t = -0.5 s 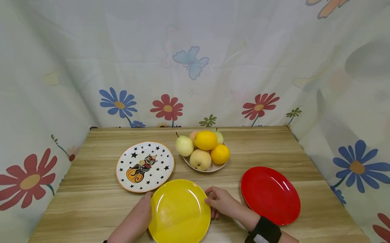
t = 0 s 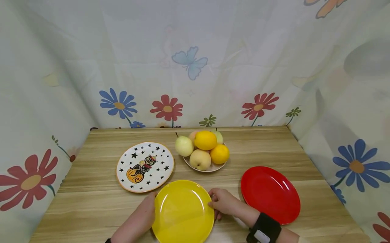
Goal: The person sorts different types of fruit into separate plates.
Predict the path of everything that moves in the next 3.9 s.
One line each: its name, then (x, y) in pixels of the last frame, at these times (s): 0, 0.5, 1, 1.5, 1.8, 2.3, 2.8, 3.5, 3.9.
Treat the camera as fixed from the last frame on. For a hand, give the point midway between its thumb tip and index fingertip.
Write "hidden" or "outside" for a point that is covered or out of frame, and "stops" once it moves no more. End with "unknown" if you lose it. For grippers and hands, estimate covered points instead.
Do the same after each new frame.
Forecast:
yellow plate: (183, 213) (194, 211) (204, 207) (206, 205) stops
right hand: (209, 199) (218, 197) (226, 190) (227, 188) (228, 187) (227, 185) (227, 185) (232, 180) (230, 175)

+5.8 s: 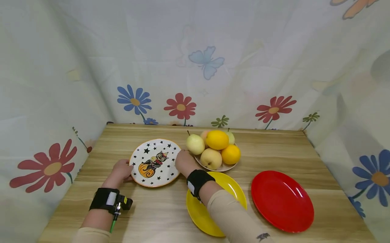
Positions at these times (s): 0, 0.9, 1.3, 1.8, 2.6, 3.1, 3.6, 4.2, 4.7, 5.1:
white plate with cat and stars: (156, 163) (155, 171) (154, 173) (152, 181) (150, 195) (151, 201) (151, 204) stops
left hand: (136, 164) (135, 172) (134, 175) (132, 187) (132, 207) (134, 215) (135, 223) (137, 225) (138, 225) (134, 221)
right hand: (185, 156) (187, 161) (185, 166) (183, 169) (181, 175) (179, 177) (177, 177) (177, 177) (177, 176) (179, 169)

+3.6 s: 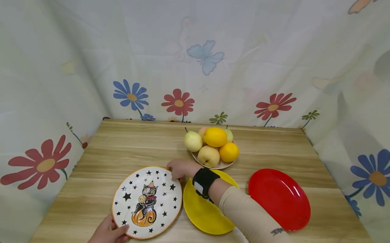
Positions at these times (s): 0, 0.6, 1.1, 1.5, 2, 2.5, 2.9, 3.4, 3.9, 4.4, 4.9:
red plate: (279, 199) (279, 199) (279, 199) (279, 199) (279, 199) (279, 199) (279, 199) (279, 199) (280, 199) (282, 203) (282, 206)
left hand: (131, 221) (133, 222) (134, 223) (130, 219) (123, 195) (126, 186) stops
right hand: (174, 175) (174, 174) (174, 174) (176, 167) (202, 158) (272, 159) (307, 179) (317, 200) (308, 200) (309, 207) (310, 212)

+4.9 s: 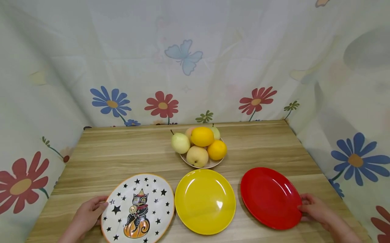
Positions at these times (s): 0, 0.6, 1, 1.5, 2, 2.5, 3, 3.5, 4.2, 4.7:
right hand: (297, 200) (294, 200) (293, 201) (291, 201) (291, 199) (290, 199) (293, 185) (283, 159) (254, 135) (233, 127)

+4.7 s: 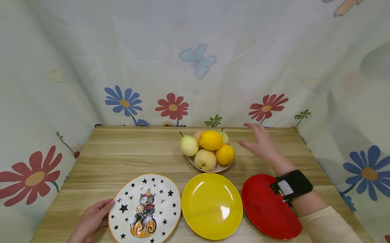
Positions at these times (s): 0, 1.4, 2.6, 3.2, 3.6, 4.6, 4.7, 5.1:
yellow lemon: (211, 140) (211, 140) (210, 141) (210, 140) (210, 140) (204, 140) (201, 140) (184, 149)
right hand: (243, 132) (199, 135) (201, 140) (203, 140) (202, 139) (195, 139) (193, 140) (176, 149)

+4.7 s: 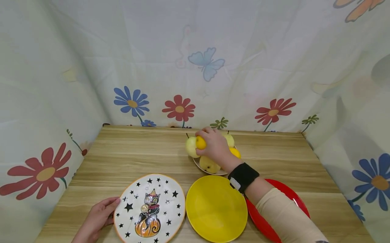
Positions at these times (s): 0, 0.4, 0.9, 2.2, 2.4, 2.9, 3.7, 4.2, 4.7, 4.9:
yellow lemon: (207, 142) (190, 150) (172, 160) (144, 195) (146, 195) (147, 195) (147, 197) (146, 199) stops
right hand: (199, 142) (183, 150) (164, 160) (137, 197) (140, 197) (141, 198) (142, 199) (141, 199) (139, 205) (136, 203)

